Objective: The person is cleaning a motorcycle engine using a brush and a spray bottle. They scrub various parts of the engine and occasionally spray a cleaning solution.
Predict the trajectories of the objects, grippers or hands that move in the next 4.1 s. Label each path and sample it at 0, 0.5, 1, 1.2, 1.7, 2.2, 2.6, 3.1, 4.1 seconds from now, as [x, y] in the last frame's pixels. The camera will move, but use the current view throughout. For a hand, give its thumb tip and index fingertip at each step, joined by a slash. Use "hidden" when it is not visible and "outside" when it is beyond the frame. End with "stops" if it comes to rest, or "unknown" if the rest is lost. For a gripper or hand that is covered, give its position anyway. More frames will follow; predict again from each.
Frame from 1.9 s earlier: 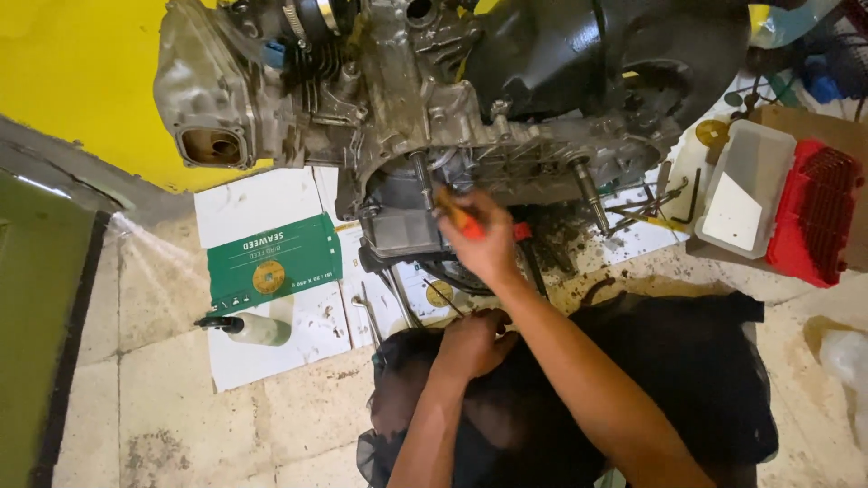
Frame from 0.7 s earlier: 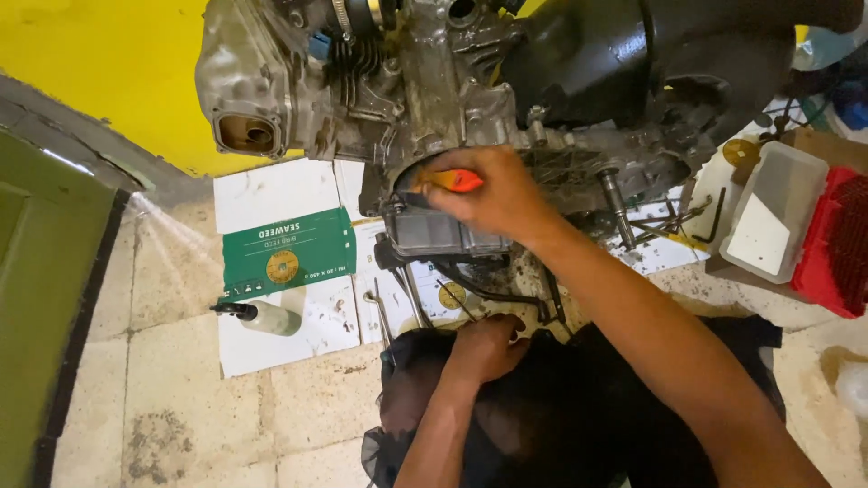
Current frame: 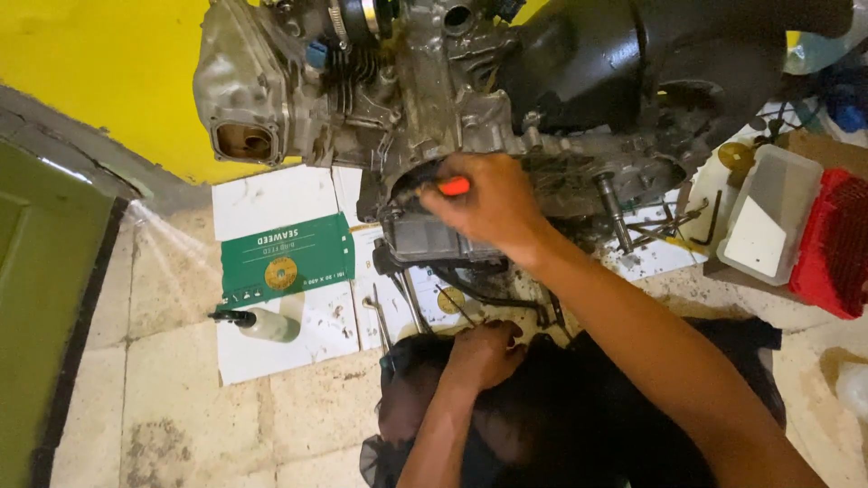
paintbrush with orange and red handle: [439, 187] [434, 200] [556, 324] [547, 295] [515, 305] stops
small thin dark scrubbing tool: hidden hidden hidden hidden hidden [585, 258] [489, 268] [420, 208] [409, 190]
left hand: [524, 345]/[518, 333] [525, 346]/[521, 335] [523, 362]/[513, 346] [524, 363]/[513, 346] [520, 367]/[510, 350] [516, 366]/[507, 348] [522, 358]/[511, 342] stops
right hand: [423, 195]/[433, 193] [417, 213]/[423, 203] [536, 339]/[535, 313] [545, 306]/[542, 292] [569, 324]/[563, 315] [573, 277]/[583, 277] [495, 281]/[487, 263] [424, 210]/[426, 207] [421, 199]/[413, 196]

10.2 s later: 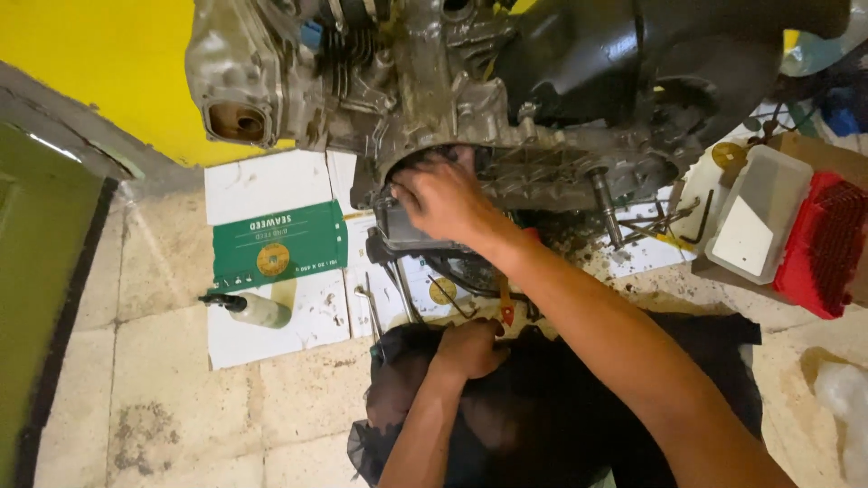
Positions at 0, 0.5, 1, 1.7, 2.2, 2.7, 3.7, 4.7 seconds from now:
small thin dark scrubbing tool: [404, 174] [406, 176] [401, 175] [461, 200] [479, 262] [566, 274] [397, 227] [404, 224]
left hand: [509, 347]/[499, 333] [509, 343]/[501, 326] [514, 345]/[505, 327] [509, 348]/[499, 331] [508, 346]/[499, 332] [507, 345]/[499, 331] [493, 332]/[486, 323] [496, 333]/[488, 325]
right hand: [397, 191]/[401, 191] [403, 209]/[404, 206] [400, 193]/[403, 195] [440, 223]/[438, 222] [483, 267]/[475, 260] [552, 269]/[556, 260] [386, 224]/[378, 211] [392, 221]/[392, 214]

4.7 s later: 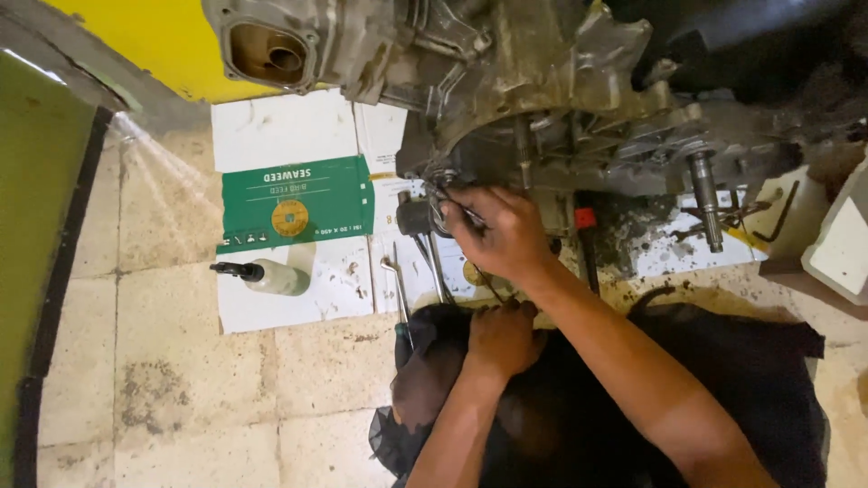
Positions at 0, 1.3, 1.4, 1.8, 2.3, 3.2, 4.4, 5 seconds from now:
small thin dark scrubbing tool: [461, 209] hidden hidden hidden hidden hidden [457, 205] [614, 290]
left hand: [540, 331]/[531, 320] [537, 333]/[525, 318] [547, 330]/[531, 314] [543, 333]/[529, 313] [539, 330]/[529, 316] [540, 332]/[528, 317] [535, 327]/[527, 313] [422, 314]/[401, 283]
right hand: [448, 205]/[447, 196] [469, 182]/[466, 173] [470, 211]/[474, 180] [436, 204]/[446, 198] [427, 170]/[433, 173] [388, 188]/[425, 197] [471, 214]/[450, 201] [614, 295]/[602, 278]

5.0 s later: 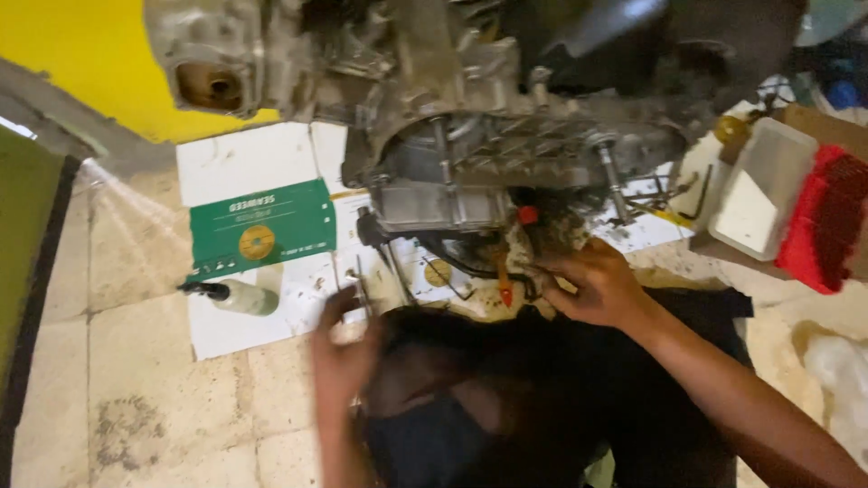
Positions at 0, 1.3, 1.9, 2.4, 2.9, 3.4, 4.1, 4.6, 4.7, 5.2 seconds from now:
pale green spray bottle with black nozzle: [240, 297] [242, 284] [400, 281] [370, 264] [370, 267] [374, 267] [413, 261] [415, 251] stops
small thin dark scrubbing tool: [545, 275] [598, 249] [593, 252] [592, 249] [592, 249] [592, 248] [591, 254] stops
left hand: [378, 313]/[358, 288] [279, 276]/[207, 262] [438, 277]/[381, 218] [412, 257]/[376, 204] [415, 247]/[375, 206] [416, 241]/[379, 211] [466, 233]/[395, 203] [455, 203]/[389, 198] [452, 205]/[386, 198] [445, 216]/[372, 199]
right hand: [546, 279]/[534, 265] [587, 251]/[592, 241] [585, 256]/[590, 244] [585, 254]/[588, 242] [585, 253]/[589, 241] [583, 255]/[590, 242] [580, 259]/[595, 238] stops

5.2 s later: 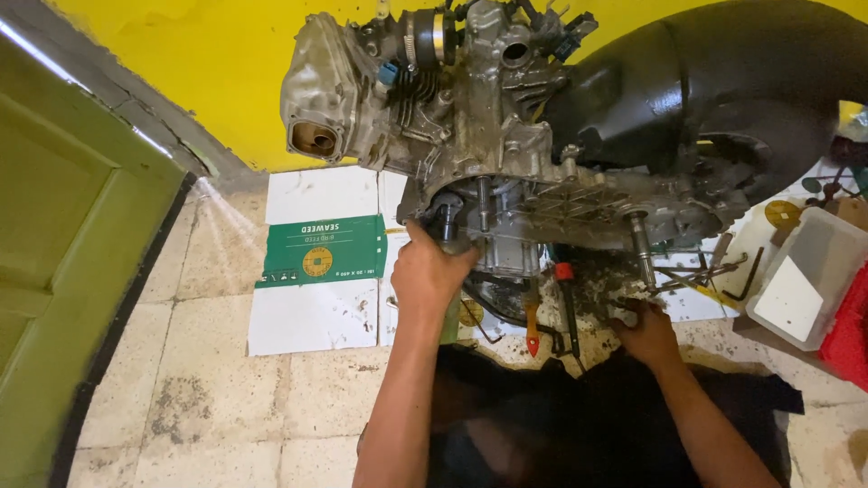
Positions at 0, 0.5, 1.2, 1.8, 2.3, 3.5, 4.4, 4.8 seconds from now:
paintbrush with orange and red handle: [532, 323] [532, 323] [582, 283] [499, 256] [459, 263] [444, 246] [485, 225] [480, 198]
pale green spray bottle with black nozzle: [448, 278] [436, 300] [324, 309] [338, 315] stops
left hand: [481, 255]/[421, 233] [472, 283]/[409, 227] [356, 298]/[294, 297] [365, 316]/[337, 321] [376, 321]/[333, 316] [365, 365]/[336, 358] stops
right hand: [611, 320]/[627, 303] [563, 341]/[554, 312] [573, 283]/[575, 268] [486, 261]/[485, 245] [452, 270]/[445, 258] [436, 259]/[434, 240] [464, 230]/[458, 211] [455, 195]/[455, 190]

